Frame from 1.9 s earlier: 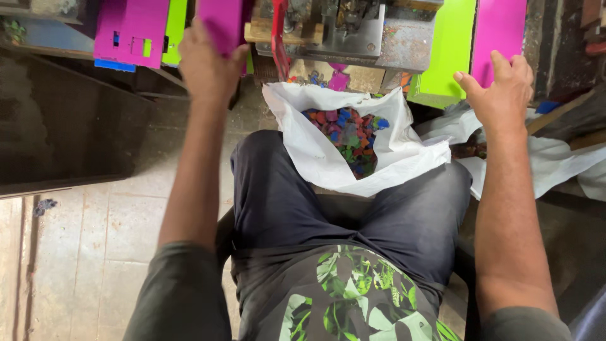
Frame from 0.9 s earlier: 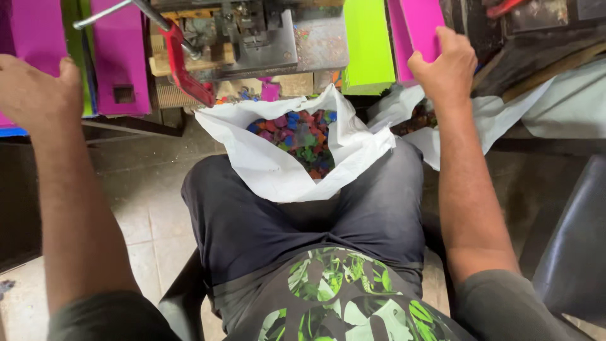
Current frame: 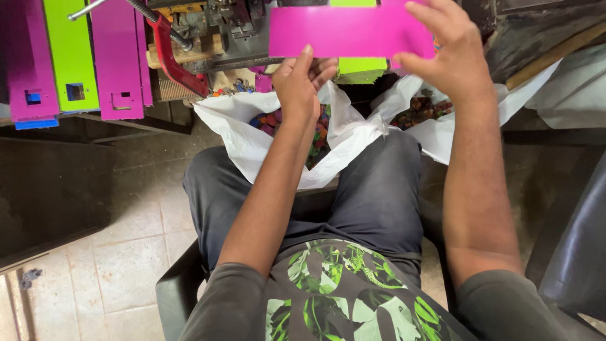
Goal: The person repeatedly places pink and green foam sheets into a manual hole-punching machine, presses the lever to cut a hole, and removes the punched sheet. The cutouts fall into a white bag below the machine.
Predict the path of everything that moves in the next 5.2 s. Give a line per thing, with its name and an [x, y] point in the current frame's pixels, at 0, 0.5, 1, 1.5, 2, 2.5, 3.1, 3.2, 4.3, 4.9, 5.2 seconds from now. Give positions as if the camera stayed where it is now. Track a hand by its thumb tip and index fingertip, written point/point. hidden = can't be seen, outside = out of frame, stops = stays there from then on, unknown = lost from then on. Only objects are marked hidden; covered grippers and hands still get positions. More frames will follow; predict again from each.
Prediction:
pink foam sheet: [350, 32] [351, 17] [347, 17] [346, 18] [340, 17] [301, 23] stops
left hand: [307, 44]/[319, 49] [303, 58]/[296, 46] [302, 82]/[284, 39] [303, 83]/[284, 38] [296, 85]/[277, 40] [264, 91]/[241, 46] [266, 91]/[243, 46] [266, 91]/[243, 46] [266, 91]/[242, 47] [273, 101]/[244, 55] [276, 103]/[246, 57]
right hand: [402, 58]/[411, 14] [399, 33]/[409, 9] [396, 28]/[407, 10] [395, 33]/[405, 4] [387, 30]/[399, 7] [353, 34]/[367, 12] [353, 35]/[367, 12] [353, 35]/[368, 10] [359, 27]/[363, 9] [364, 24]/[364, 9] [367, 23]/[366, 8]

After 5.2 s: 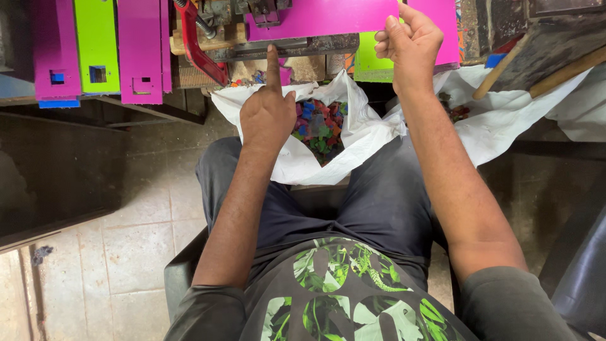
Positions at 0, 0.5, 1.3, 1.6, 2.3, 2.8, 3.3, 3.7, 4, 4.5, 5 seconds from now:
pink foam sheet: [323, 14] [372, 38] [111, 77] [130, 43] stops
pink foam sheet: [438, 19] [438, 19] [438, 19] [438, 19] [431, 25] [441, 25] [454, 22] [372, 33] [367, 14] [366, 12] [361, 11]
left hand: [291, 97]/[265, 48] [276, 95]/[258, 71] [138, 131]/[94, 110] [133, 62]/[87, 44] [271, 116]/[260, 95] [299, 129]/[291, 108] [326, 130]/[319, 105] [328, 77]/[318, 30] [327, 46]/[313, 20] [325, 37]/[312, 18] [318, 64]/[299, 30]
right hand: [390, 18]/[390, 2] [449, 13]/outside [389, 53]/[418, 33] [399, 45]/[428, 26] [413, 58]/[443, 40] [418, 59]/[453, 30] [455, 37]/[472, 18] [417, 73]/[418, 30] [426, 38]/outside [408, 25]/outside [405, 24]/outside

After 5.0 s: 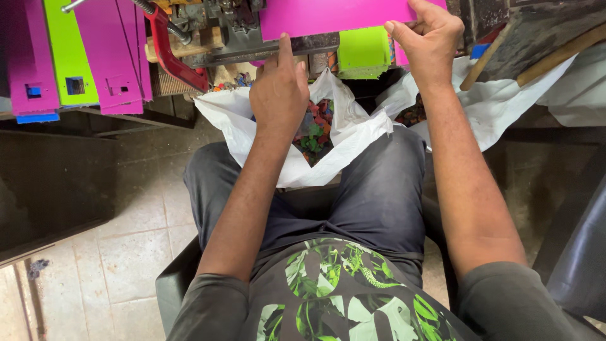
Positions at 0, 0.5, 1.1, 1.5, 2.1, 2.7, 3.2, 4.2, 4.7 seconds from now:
pink foam sheet: [341, 13] [338, 13] [335, 13] [300, 16] [300, 19] [302, 18] [303, 19] [304, 17] [357, 39]
left hand: [302, 67]/[280, 33] [296, 81]/[276, 32] [291, 82]/[272, 34] [263, 82]/[235, 39] [262, 85]/[237, 43] [262, 86]/[237, 43] [263, 86]/[237, 43] [265, 87]/[238, 42] [282, 110]/[238, 68]
right hand: [388, 23]/outside [387, 23]/outside [383, 25]/outside [351, 46]/outside [351, 60]/[372, 7] [360, 49]/[374, 7] [369, 21]/[362, 8] [368, 16]/[357, 10] [438, 14]/[423, 9]

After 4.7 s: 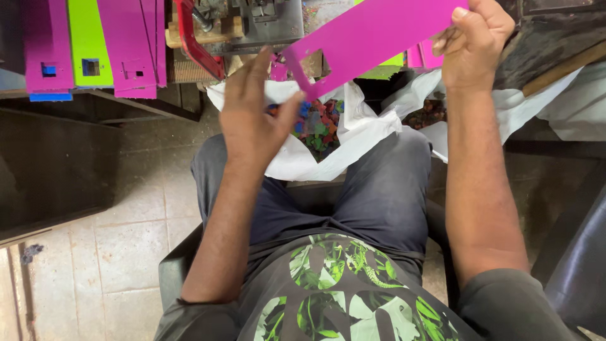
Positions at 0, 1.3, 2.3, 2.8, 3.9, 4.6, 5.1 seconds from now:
pink foam sheet: [374, 36] [132, 34] stops
pink foam sheet: [431, 54] [458, 1] outside [363, 0] [330, 10] stops
left hand: [302, 95]/[265, 49] [180, 86]/[190, 90] [327, 59]/[309, 22] [301, 68]/[289, 23] [273, 76]/[257, 30] [276, 77]/[259, 30] [285, 85]/[269, 42]
right hand: [459, 12]/[445, 6] [453, 35]/[472, 9] [416, 17]/[420, 2] [403, 18]/[412, 4] [372, 25]/outside [389, 13]/outside [392, 12]/outside

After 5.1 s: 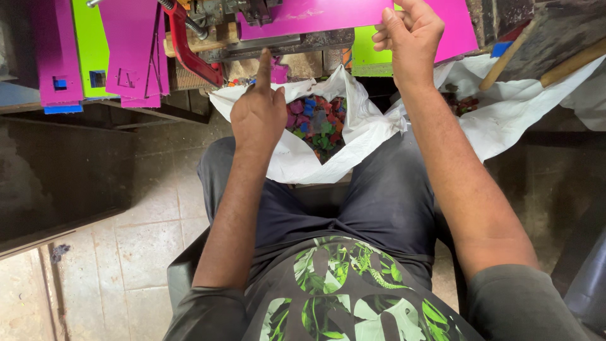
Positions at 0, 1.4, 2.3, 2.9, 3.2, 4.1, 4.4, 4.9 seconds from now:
pink foam sheet: [315, 13] [393, 21] [243, 152] [88, 42] [99, 48] stops
pink foam sheet: [454, 26] [454, 26] [454, 26] outside outside [367, 10] outside outside
left hand: [279, 92]/[261, 50] [330, 133]/[313, 84] [215, 210]/[192, 157] [141, 57]/[74, 32] [106, 43]/[69, 28] [332, 19]/[332, 19] [329, 20]/[338, 27] [314, 72]/[292, 26]
right hand: [388, 10]/outside [465, 10]/outside [402, 33]/outside [422, 49]/[445, 32] [440, 43]/[462, 15] [433, 40]/outside [420, 24]/outside [415, 11]/[420, 3]

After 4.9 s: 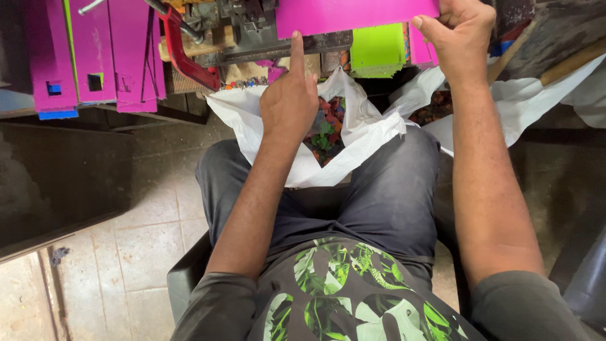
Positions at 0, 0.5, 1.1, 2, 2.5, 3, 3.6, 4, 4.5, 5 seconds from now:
pink foam sheet: [358, 13] [357, 12] [360, 12] [312, 19] [314, 22] [312, 23] [314, 23] [316, 22] stops
left hand: [313, 77]/[290, 32] [314, 80]/[288, 31] [314, 83]/[291, 32] [270, 90]/[248, 40] [274, 91]/[248, 42] [272, 90]/[247, 43] [273, 91]/[249, 41] [274, 91]/[251, 42] [278, 89]/[249, 41] [279, 89]/[251, 43]
right hand: [416, 16]/[421, 8] [417, 19]/[421, 8] [421, 19]/[425, 4] [368, 26]/[377, 2] [369, 28]/[378, 5] [369, 27]/[378, 4] [374, 24]/[382, 6] [379, 21]/[383, 3] [382, 18]/[385, 3] [389, 17]/[393, 2]

